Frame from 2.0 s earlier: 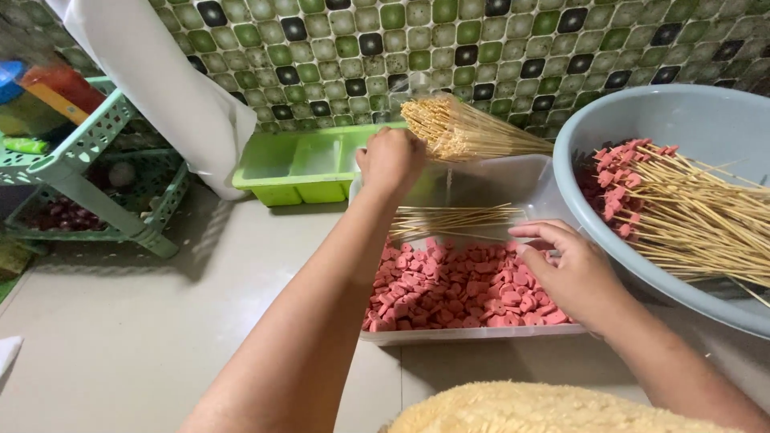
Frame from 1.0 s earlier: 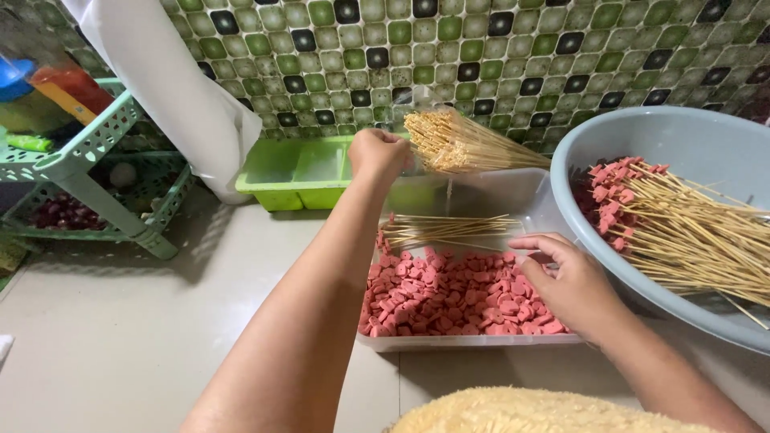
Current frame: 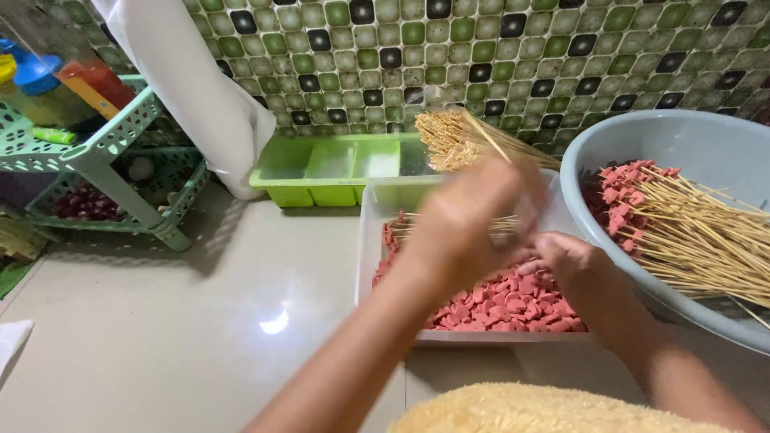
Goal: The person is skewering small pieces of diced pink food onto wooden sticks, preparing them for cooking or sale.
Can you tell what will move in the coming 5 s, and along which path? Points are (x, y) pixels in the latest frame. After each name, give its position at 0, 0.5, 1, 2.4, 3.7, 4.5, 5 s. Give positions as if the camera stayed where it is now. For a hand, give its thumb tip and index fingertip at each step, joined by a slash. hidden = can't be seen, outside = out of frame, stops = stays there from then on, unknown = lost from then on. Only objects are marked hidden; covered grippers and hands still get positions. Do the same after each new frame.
thin wooden skewer: (503, 156) (540, 232) (546, 232) (548, 219) (504, 216) (506, 235) (507, 233)
left hand: (549, 216)/(530, 213) (566, 324)/(575, 311) (595, 401)/(612, 370) outside (445, 264)/(439, 254) (439, 287)/(430, 282) (445, 279)/(434, 279)
right hand: (541, 235)/(515, 267) (537, 251)/(527, 229) (547, 248)/(535, 227) (549, 240)/(538, 222) (541, 256)/(519, 231) (549, 268)/(516, 247) (549, 266)/(520, 245)

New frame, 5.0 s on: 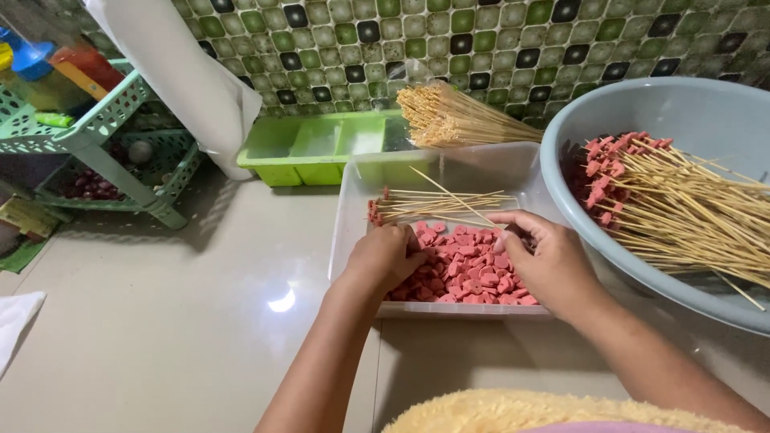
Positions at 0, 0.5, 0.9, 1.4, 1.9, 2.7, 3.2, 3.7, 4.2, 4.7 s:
thin wooden skewer: (470, 209) (471, 212) (465, 214) (463, 212) (463, 214) (456, 225) stops
small pink food piece: hidden hidden hidden hidden (413, 224) (392, 193) (390, 192) (390, 190) (390, 192) (394, 199)
left hand: (421, 257)/(413, 256) (424, 262)/(421, 255) (427, 255)/(429, 249) (436, 266)/(437, 260) (414, 229)/(420, 209) (392, 195)/(389, 180) (393, 196)/(379, 174) (393, 193)/(378, 175) (394, 196)/(380, 175) (394, 199)/(393, 192)
right hand: (510, 242)/(483, 221) (509, 244)/(483, 224) (506, 246)/(481, 224) (506, 243)/(480, 223) (507, 243)/(481, 223) (498, 251)/(474, 233) stops

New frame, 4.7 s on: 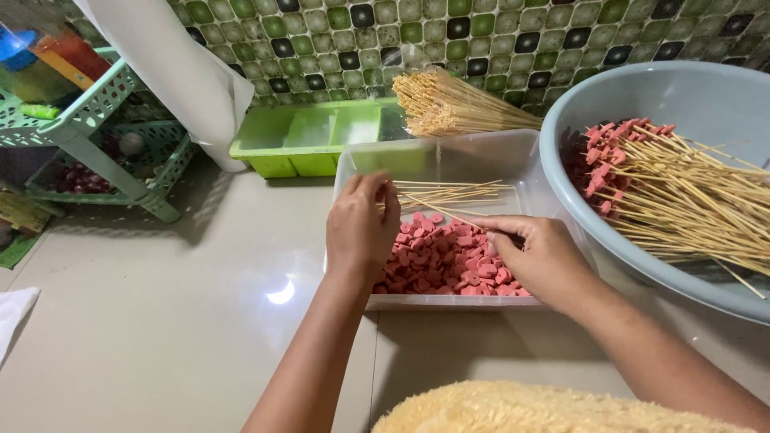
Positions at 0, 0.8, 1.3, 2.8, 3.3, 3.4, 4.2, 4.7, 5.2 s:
thin wooden skewer: (455, 218) (455, 221) (435, 210) (435, 210) (435, 210) (435, 210) (435, 210) hidden hidden
thin wooden skewer: hidden hidden hidden hidden (377, 104) (367, 111) (528, 125) (465, 187) (451, 202)
left hand: (390, 189)/(389, 183) (398, 202)/(397, 188) (379, 207)/(378, 214) (404, 120)/(405, 124) (323, 78)/(327, 84) (294, 89)/(299, 94) (489, 268)/(476, 257) (465, 255)/(444, 258) (484, 249)/(463, 256)
right hand: (495, 243)/(470, 223) (498, 245)/(473, 228) (489, 232)/(491, 184) (481, 246)/(472, 199) (481, 243)/(471, 219) (471, 241)/(459, 223) (518, 204)/(499, 191) (527, 221)/(509, 200) (514, 226)/(489, 214)

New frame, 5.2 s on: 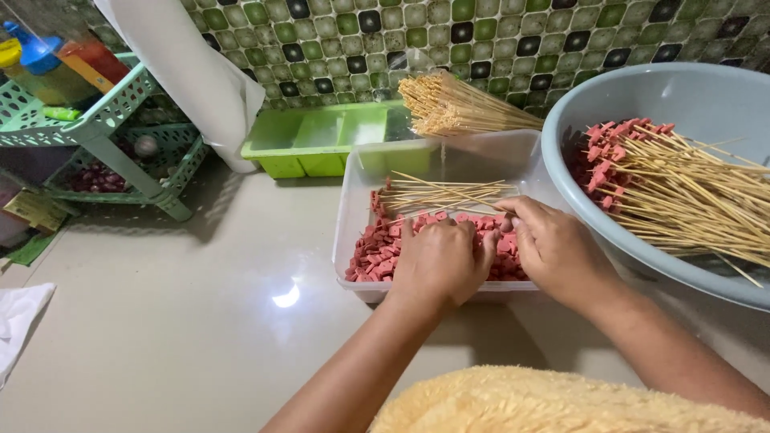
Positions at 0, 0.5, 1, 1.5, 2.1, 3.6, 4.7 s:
small pink food piece: hidden hidden hidden (441, 219) (398, 180) (407, 188) hidden
left hand: (489, 241)/(468, 249) (460, 256)/(462, 246) (454, 251)/(459, 243) (448, 223)/(449, 216) (400, 182)/(397, 177) (412, 197)/(410, 185) (395, 184)/(391, 169)
right hand: (518, 217)/(493, 207) (521, 227)/(495, 226) (514, 222)/(493, 222) (516, 220)/(497, 221) (522, 229)/(493, 217) (521, 228)/(492, 217) (509, 229)/(495, 209)

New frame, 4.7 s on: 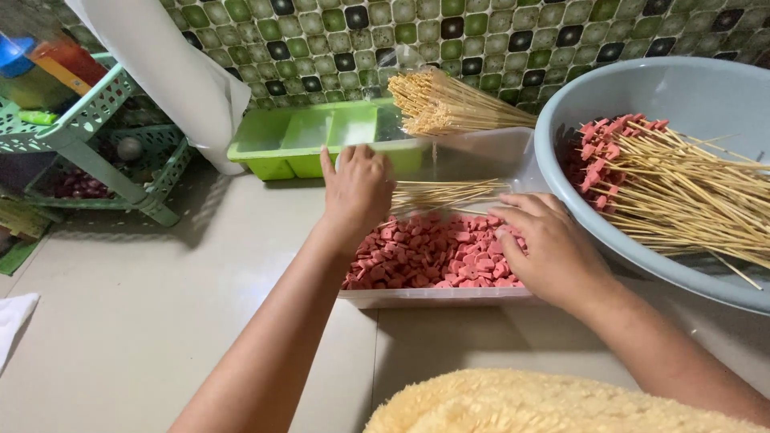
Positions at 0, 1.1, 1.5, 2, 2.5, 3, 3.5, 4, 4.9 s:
thin wooden skewer: hidden hidden hidden (405, 106) (470, 187) (488, 184) (455, 209) stops
left hand: (386, 187)/(382, 172) (396, 126)/(395, 135) (397, 127)/(393, 131) (366, 84)/(368, 92) (503, 212)/(506, 214) (497, 255)/(468, 250) (425, 254)/(419, 253) (427, 253)/(421, 256) (426, 217)/(419, 221)
right hand: (503, 234)/(488, 213) (500, 236)/(488, 224) (497, 238)/(490, 224) (498, 237)/(489, 226) (505, 208)/(485, 196) (501, 218)/(484, 202) (501, 235)/(474, 234) stops

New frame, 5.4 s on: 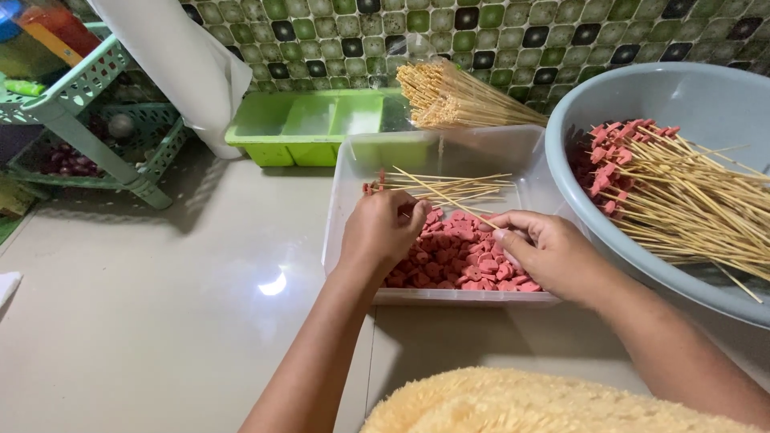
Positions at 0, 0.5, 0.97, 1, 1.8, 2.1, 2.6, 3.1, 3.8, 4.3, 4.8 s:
small pink food piece: (423, 203) (424, 196) (401, 185) (400, 186) (389, 179) (386, 178) (388, 175) (391, 180) (395, 184) (398, 187) hidden
left hand: (421, 207)/(415, 216) (424, 206)/(420, 203) (403, 193)/(399, 198) (401, 193)/(398, 199) (391, 184)/(392, 192) (386, 183)/(390, 189) (388, 183)/(388, 184) (390, 182)/(389, 171) (392, 193)/(395, 184) (394, 203)/(395, 165) (379, 186)/(379, 180)
right hand: (507, 236)/(483, 236) (505, 234)/(484, 237) (505, 235)/(483, 235) (506, 234)/(484, 234) (502, 235)/(481, 239) (501, 232)/(481, 234) (504, 237)/(482, 240) (506, 237)/(483, 239) (506, 236)/(483, 238) (507, 241)/(487, 239) (490, 226)/(492, 192)

